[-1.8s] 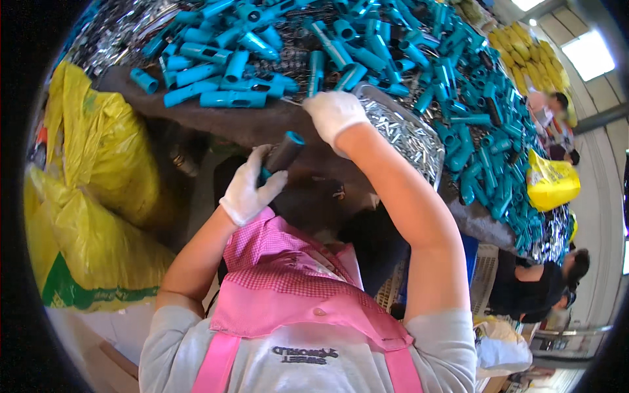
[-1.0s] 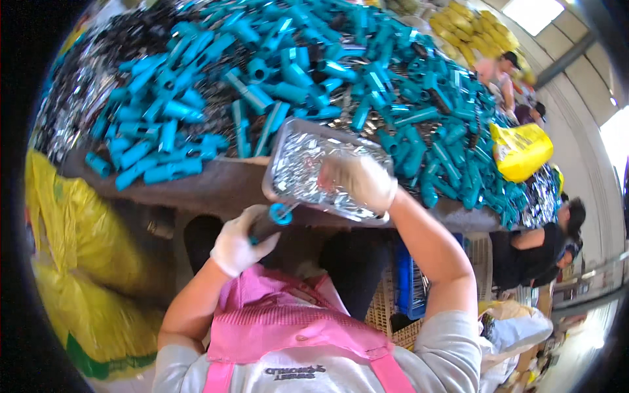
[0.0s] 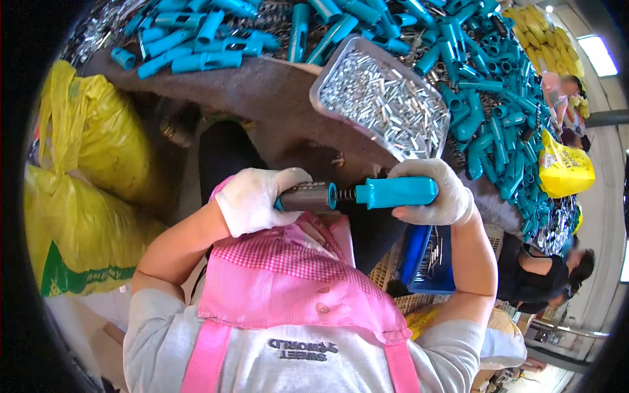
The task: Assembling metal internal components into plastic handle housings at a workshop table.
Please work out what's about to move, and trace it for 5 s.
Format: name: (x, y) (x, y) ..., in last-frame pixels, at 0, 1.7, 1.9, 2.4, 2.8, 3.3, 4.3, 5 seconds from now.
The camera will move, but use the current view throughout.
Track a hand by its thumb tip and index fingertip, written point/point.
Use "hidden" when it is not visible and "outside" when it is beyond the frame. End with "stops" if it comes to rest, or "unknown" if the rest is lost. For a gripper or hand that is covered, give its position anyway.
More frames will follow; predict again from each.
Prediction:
teal barrel with black sleeve and metal tube: (298, 198) (293, 207) (296, 203) (274, 170) (297, 63) (288, 106) (306, 170) (324, 171)
teal pistol-grip handle: (398, 192) (369, 205) (369, 203) (356, 170) (359, 189) (278, 197) (276, 212) (266, 207)
left hand: (296, 214)/(306, 184) (288, 213)/(298, 186) (290, 217)/(301, 186) (280, 195)/(292, 159) (294, 67)/(263, 4) (281, 69)/(310, 80) (315, 147)/(331, 153) (338, 176)/(352, 165)
right hand: (396, 218)/(391, 186) (434, 169)/(415, 131) (430, 160)/(421, 114) (380, 200)/(387, 145) (379, 179)/(352, 152) (451, 81)/(447, 77) (451, 81)/(453, 82) (411, 142)/(403, 122)

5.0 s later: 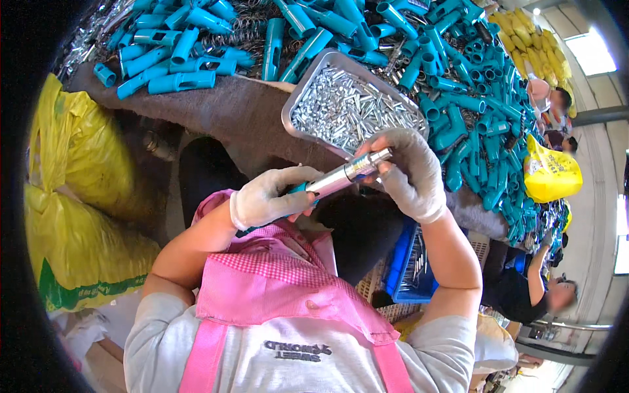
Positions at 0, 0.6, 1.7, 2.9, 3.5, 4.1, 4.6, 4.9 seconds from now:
teal barrel with black sleeve and metal tube: (298, 195) (260, 206) (231, 183) (248, 216) (237, 211) (204, 184) hidden hidden
teal pistol-grip handle: (243, 232) (184, 199) (135, 152) (157, 187) (151, 165) (261, 237) (301, 258) (305, 265)
metal nozzle tip: (374, 159) (347, 196) (309, 200) (306, 224) (303, 227) hidden hidden hidden
left hand: (311, 200)/(326, 187) (280, 215)/(288, 190) (243, 200)/(255, 182) (257, 228)/(274, 206) (259, 228)/(271, 205) (226, 183)/(224, 159) (288, 234)/(288, 233) (292, 246)/(292, 247)
right hand: (384, 165)/(375, 145) (339, 210)/(338, 184) (307, 201)/(298, 200) (294, 237)/(305, 214) (298, 223)/(296, 214) (280, 245)/(294, 168) (291, 269)/(300, 247) (299, 267)/(302, 246)

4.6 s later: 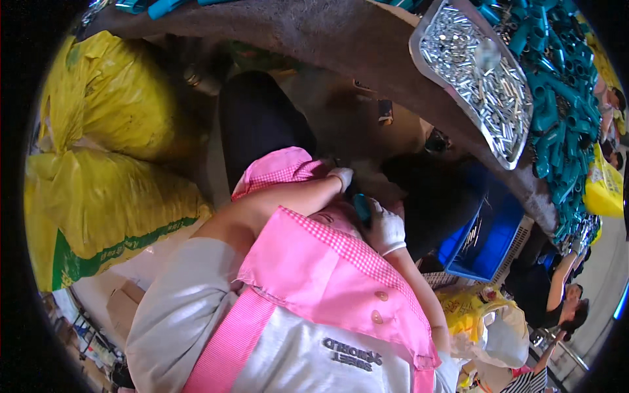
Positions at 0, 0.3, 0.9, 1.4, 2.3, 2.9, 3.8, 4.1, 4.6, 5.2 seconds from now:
teal barrel with black sleeve and metal tube: hidden hidden hidden hidden (412, 351) (325, 286) (325, 279) (327, 288) (305, 279) hidden
teal pistol-grip handle: (362, 207) (362, 214) (342, 176) (367, 242) (416, 387) (343, 297) (344, 279) (347, 288) (329, 281) hidden
metal nozzle tip: hidden hidden hidden hidden (410, 323) (306, 277) hidden hidden hidden hidden
left hand: (346, 178)/(346, 177) (347, 190)/(345, 191) (334, 170)/(334, 165) (365, 156)/(358, 155) (337, 129)/(335, 128) (349, 57)/(363, 40) (329, 17)/(329, 1) (335, 6)/outside (339, 31)/(347, 12) (330, 21)/(336, 7)
right hand: (358, 222)/(370, 199) (365, 220)/(372, 198) (352, 182)/(355, 174) (350, 187)/(354, 183) (403, 392)/(415, 384) (350, 299)/(349, 301) (352, 294)/(353, 294) (362, 289)/(361, 295) (338, 282)/(342, 284) (372, 261)/(381, 261)

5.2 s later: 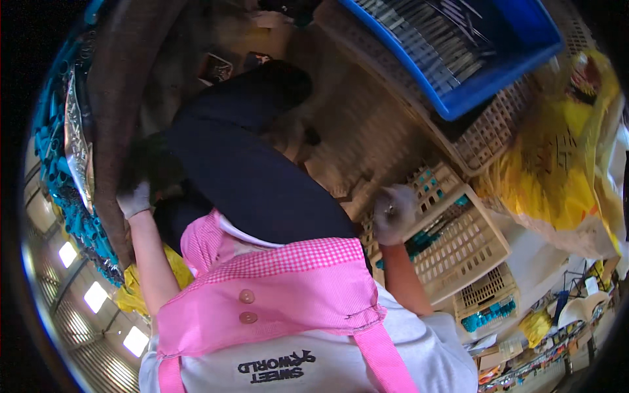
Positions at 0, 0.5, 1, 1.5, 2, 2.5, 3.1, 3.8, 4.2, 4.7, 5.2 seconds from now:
teal slotted plastic tube: hidden hidden hidden hidden hidden hidden hidden hidden hidden (242, 56) (117, 206)
black ribbed grip sleeve: hidden hidden hidden (355, 129) (391, 115) hidden hidden hidden hidden (228, 149) (157, 245)
left hand: (135, 170)/(132, 158) (132, 194)/(122, 184) (138, 176)/(134, 167) (222, 183)/(221, 170) (116, 219)/(105, 219) (99, 216)/(95, 202) (105, 213)/(90, 210) (99, 189)/(83, 189) (108, 185)/(88, 187) (101, 217)/(87, 211) (110, 234)/(96, 189)
right hand: (378, 197)/(388, 187) (324, 155)/(317, 146) (348, 204)/(344, 198) (381, 134)/(385, 133) (382, 103)/(385, 112) (337, 71)/(347, 65) (309, 65)/(318, 62) (298, 45)/(303, 43) (312, 58)/(311, 56) (239, 154)/(236, 101) (137, 193)/(114, 174)

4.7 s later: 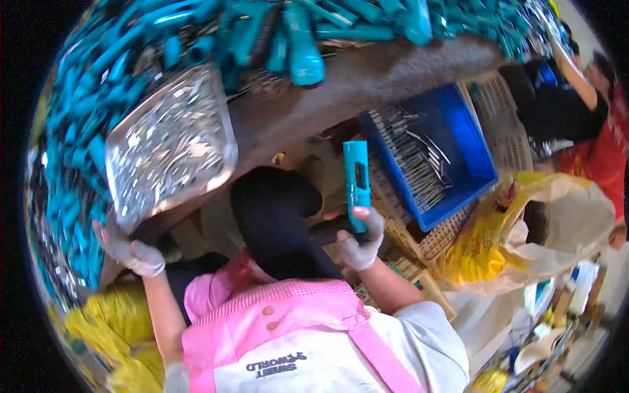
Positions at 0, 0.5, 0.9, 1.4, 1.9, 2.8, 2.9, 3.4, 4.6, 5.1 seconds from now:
teal slotted plastic tube: (358, 185) (246, 251) (225, 267) (233, 256) (234, 257) (244, 275) (247, 273) (239, 269) hidden hidden
black ribbed grip sleeve: (329, 233) (329, 281) (302, 295) (297, 278) (284, 282) (285, 289) (285, 289) (278, 286) hidden hidden
left hand: (131, 245)/(103, 225) (224, 274)/(213, 226) (176, 271)/(207, 244) (190, 264)/(214, 245) (207, 276)/(219, 252) (228, 299)/(209, 291) (230, 299)/(213, 282) (221, 294)/(224, 270) (161, 247)/(161, 227) (131, 276)/(129, 249)
right hand: (333, 237)/(354, 210) (332, 248)/(273, 225) (312, 272)/(248, 234) (302, 251)/(248, 224) (290, 257)/(256, 218) (289, 281)/(273, 226) (288, 280)/(273, 224) (279, 277)/(271, 217) (180, 36)/(177, 16) (134, 190)/(125, 176)

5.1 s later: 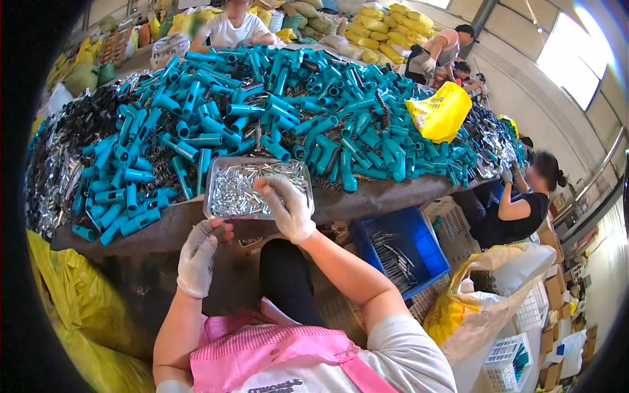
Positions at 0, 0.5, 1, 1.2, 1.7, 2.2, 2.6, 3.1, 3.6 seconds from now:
right hand: (269, 189)/(263, 181) (287, 177)/(243, 173) (201, 167)/(160, 169) (153, 211)/(123, 212) (134, 353)/(122, 353) (88, 329)/(81, 330) (100, 329)/(87, 320) (113, 271)/(90, 290) (166, 351)/(158, 346)

